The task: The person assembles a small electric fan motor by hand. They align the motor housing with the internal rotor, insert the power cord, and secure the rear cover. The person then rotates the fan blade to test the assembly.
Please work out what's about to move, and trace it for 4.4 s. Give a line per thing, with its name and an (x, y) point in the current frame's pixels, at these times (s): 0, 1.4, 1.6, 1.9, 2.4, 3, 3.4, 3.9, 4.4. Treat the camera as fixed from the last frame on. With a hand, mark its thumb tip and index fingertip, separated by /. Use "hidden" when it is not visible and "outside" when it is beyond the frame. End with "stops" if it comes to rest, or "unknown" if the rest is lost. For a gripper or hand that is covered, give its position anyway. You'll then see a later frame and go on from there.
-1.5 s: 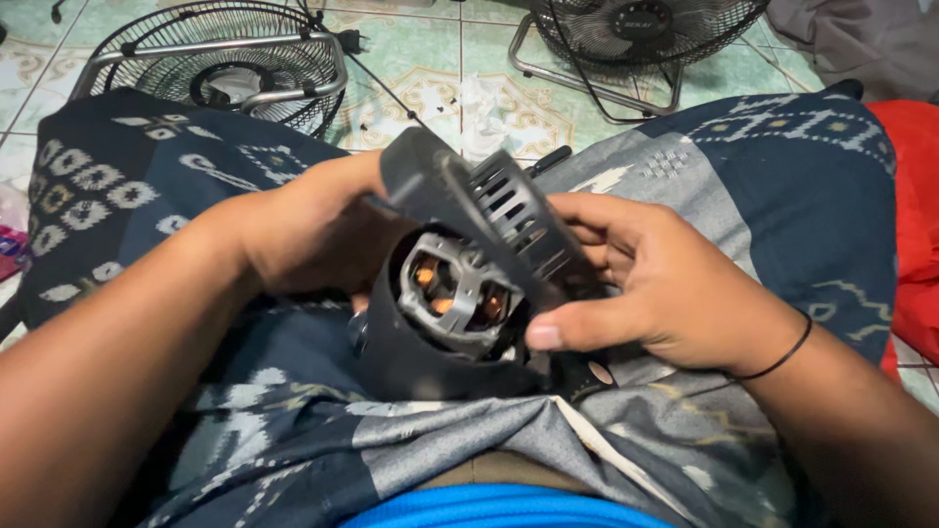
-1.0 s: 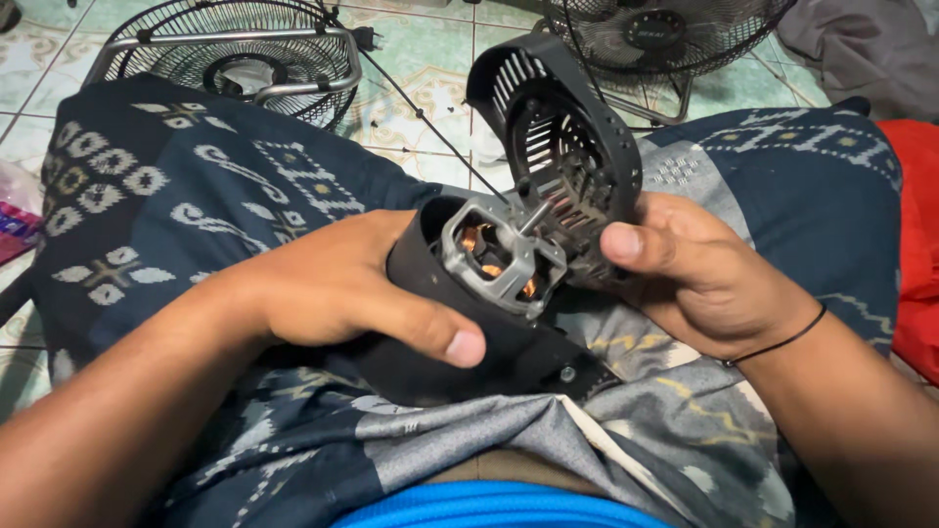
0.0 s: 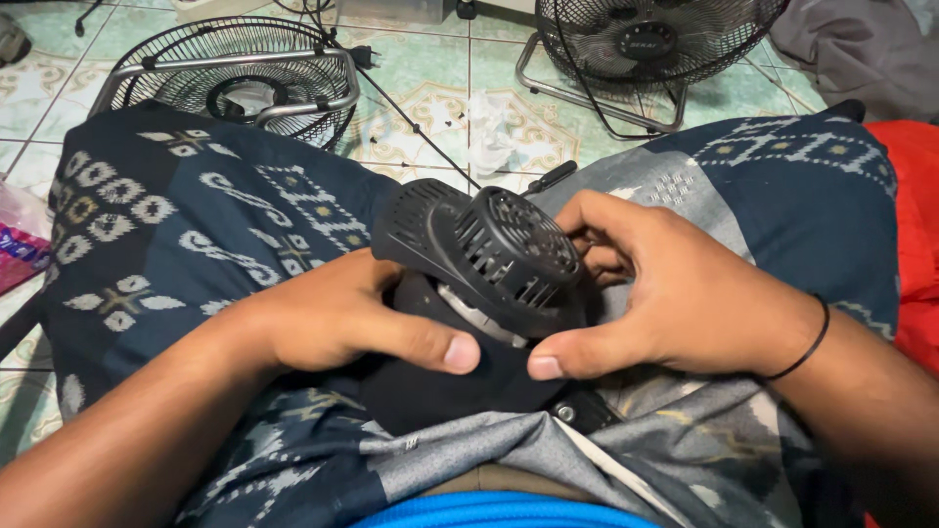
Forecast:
black fan motor housing with motor: (455, 352) (436, 407) (436, 412) (436, 418) (407, 348) (464, 315) (450, 285) (468, 295) (479, 294)
black vented motor cover: (491, 252) (459, 295) (459, 295) (474, 313) (542, 352) (598, 341) (612, 336) (595, 330) (593, 309)
left hand: (456, 359)/(486, 296) (361, 420)/(420, 175) (345, 405)/(433, 171) (382, 112)/(464, 202) (463, 257)/(499, 296) (496, 306)/(431, 248) (503, 295)/(385, 216) (526, 302)/(424, 245) (525, 313)/(461, 260)
right hand: (545, 369)/(538, 271) (508, 426)/(532, 250) (512, 428)/(535, 248) (560, 429)/(508, 240) (606, 360)/(530, 209) (651, 213)/(583, 200) (605, 271)/(567, 236) (582, 280)/(537, 260) (550, 370)/(568, 218)

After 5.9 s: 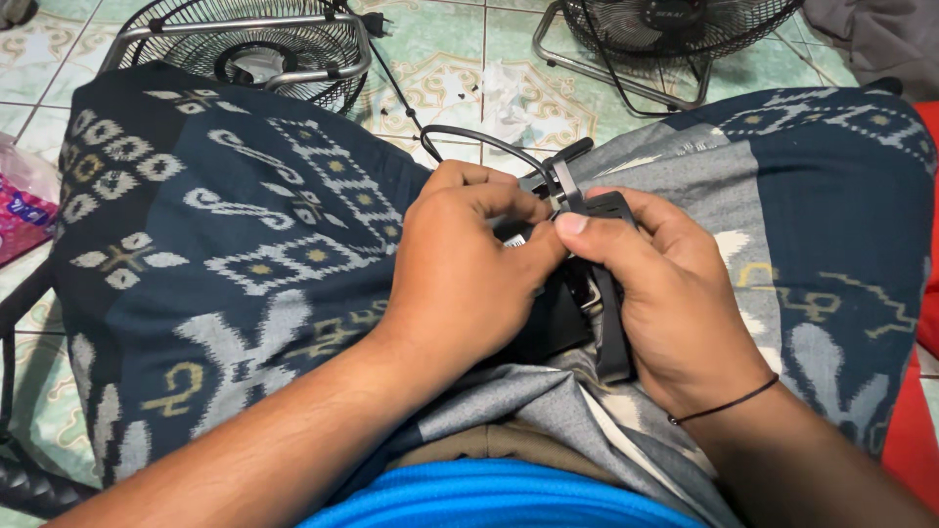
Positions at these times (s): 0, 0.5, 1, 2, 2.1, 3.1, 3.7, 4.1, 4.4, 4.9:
black fan motor housing with motor: (536, 305) (535, 325) (497, 258) (531, 261) (530, 262) (449, 294) (430, 313) (425, 316) (443, 301) (464, 245)
black vented motor cover: (605, 279) (600, 256) (573, 302) (652, 292) (651, 299) (575, 315) (517, 250) (514, 253) (526, 257) (730, 219)
left hand: (561, 225)/(539, 217) (543, 231)/(527, 232) (547, 250)/(528, 235) (584, 294)/(495, 220) (586, 298)/(496, 216) (492, 310)/(456, 256) (434, 288)/(409, 262) (425, 290)/(341, 245) (453, 280)/(400, 315) (441, 290)/(433, 143)
right hand: (585, 223)/(572, 213) (552, 302)/(537, 165) (532, 233)/(579, 205) (652, 251)/(603, 196) (640, 274)/(598, 197) (519, 424)/(578, 239) (506, 351)/(479, 203) (498, 350)/(487, 193) (490, 350)/(491, 201) (604, 384)/(641, 77)

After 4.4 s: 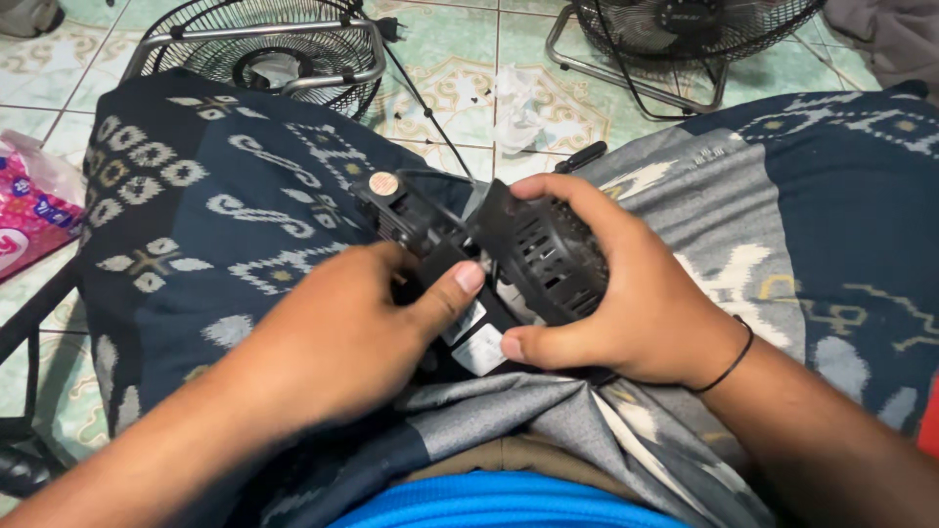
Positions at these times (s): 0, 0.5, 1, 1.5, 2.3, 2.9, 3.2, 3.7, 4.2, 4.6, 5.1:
black fan motor housing with motor: (458, 301) (483, 244) (465, 237) (467, 234) (469, 233) (432, 255) (423, 230) (368, 118) (292, 81) (329, 145) (366, 117)
black vented motor cover: (543, 257) (760, 219) (648, 263) (678, 232) (690, 208) (685, 179) (702, 150) (576, 191) (624, 118) (637, 158) (614, 115)
left hand: (468, 279)/(414, 314) (460, 291)/(451, 141) (468, 331)/(455, 145) (472, 332)/(482, 100) (464, 275)/(452, 127) (390, 172)/(473, 184) (382, 128)/(455, 158) (341, 30)/(366, 48) (323, 225)/(254, 215) (405, 271)/(388, 99) (378, 215)/(257, 88)
right hand: (506, 351)/(508, 200) (626, 389)/(667, 72) (571, 396)/(590, 178) (578, 381)/(609, 139) (617, 350)/(601, 150) (606, 321)/(664, 21) (604, 303)/(710, 0) (532, 165)/(537, 198) outside/(508, 87) outside/(539, 44) (730, 76)/(581, 119)

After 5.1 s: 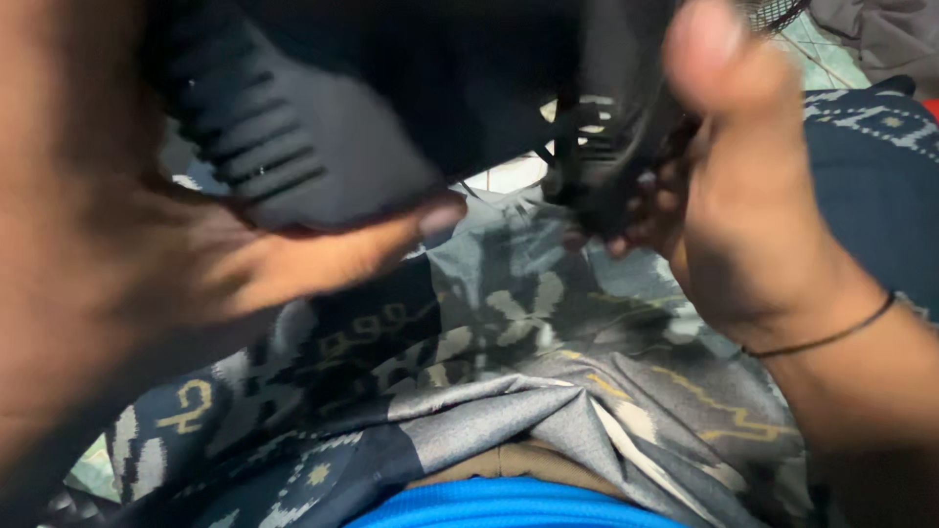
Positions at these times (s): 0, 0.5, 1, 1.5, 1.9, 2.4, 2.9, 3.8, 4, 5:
black fan motor housing with motor: (352, 110) (352, 112) (416, 119) (438, 63) (440, 203) (418, 173) (419, 157) (378, 125) (360, 139) (248, 59)
black vented motor cover: (616, 110) (591, 122) (568, 133) (654, 53) (671, 24) (738, 46) (775, 48) (625, 84) (589, 133) hidden
left hand: (367, 213)/(235, 78) (365, 191)/outside (384, 199)/(373, 75) (394, 165)/(367, 26) (345, 206)/(430, 109) (320, 213)/(359, 62) (186, 39)/(375, 99) outside outside (168, 23)/(245, 43)
right hand: (746, 68)/(580, 113) outside/(526, 43) (552, 30)/(489, 35) (671, 34)/(656, 9) (710, 106)/(588, 39) (705, 159)/(629, 5) (668, 164)/(626, 49) (630, 150)/(560, 63) (625, 19)/(523, 69) outside

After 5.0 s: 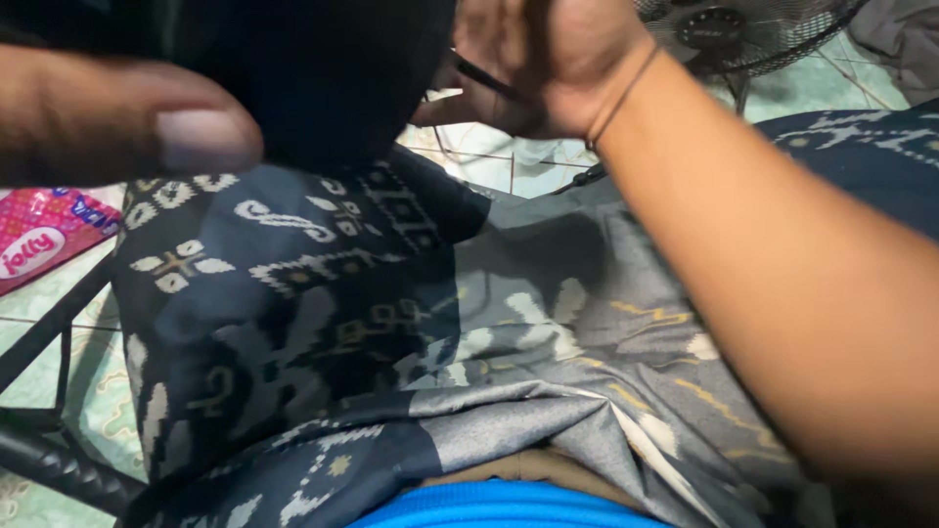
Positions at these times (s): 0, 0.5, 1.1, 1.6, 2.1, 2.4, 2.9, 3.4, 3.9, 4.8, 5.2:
black fan motor housing with motor: (315, 73) (311, 96) (444, 143) (480, 202) (495, 262) (486, 273) (477, 278) (480, 283) (484, 281) (489, 292) (493, 294)
black vented motor cover: hidden hidden (687, 60) (737, 59) (709, 119) (627, 119) (566, 120) (539, 135) (546, 154) (577, 196) (579, 205)
left hand: (253, 42)/(312, 58) (166, 85)/(252, 48) (319, 83)/(430, 61) (354, 150)/(465, 115) (397, 212)/(479, 225) (475, 108)/(530, 225) (519, 169)/(532, 223) (507, 171)/(524, 205) (494, 157)/(492, 166) (485, 179)/(507, 88) (469, 199)/(499, 106)
right hand: outside/(526, 2) (588, 13)/(536, 26) (686, 157)/(660, 29) (749, 165)/(686, 19) (803, 149)/(663, 115) (701, 98)/(598, 139) (593, 288)/(556, 183) (629, 252)/(571, 198) (653, 227)/(616, 209) (584, 275)/(571, 272) (610, 315)/(586, 293)

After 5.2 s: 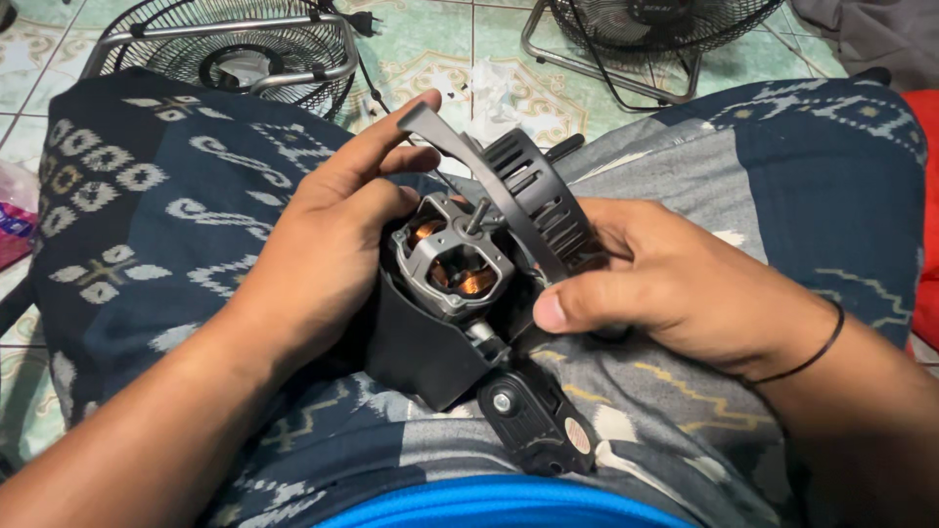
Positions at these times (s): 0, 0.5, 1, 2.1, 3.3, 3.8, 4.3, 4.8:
black fan motor housing with motor: (440, 293) (446, 312) (454, 317) (429, 332) (449, 296) (420, 306) (393, 329) (412, 302)
black vented motor cover: (516, 198) (545, 199) (550, 210) (496, 235) (548, 138) (532, 138) (479, 126) (483, 133)
left hand: (407, 199)/(430, 104) (426, 204)/(467, 128) (431, 208)/(475, 141) (391, 310)/(478, 224) (414, 390)/(435, 104) (372, 226)/(423, 149) (440, 122)/(451, 156) (447, 134)/(424, 187)
right hand: (553, 304)/(532, 285) (607, 287)/(552, 292) (637, 274)/(547, 274) (509, 374)/(504, 286) (672, 183)/(571, 220) (673, 157)/(530, 172) (577, 150)/(474, 201) (582, 236)/(537, 258)

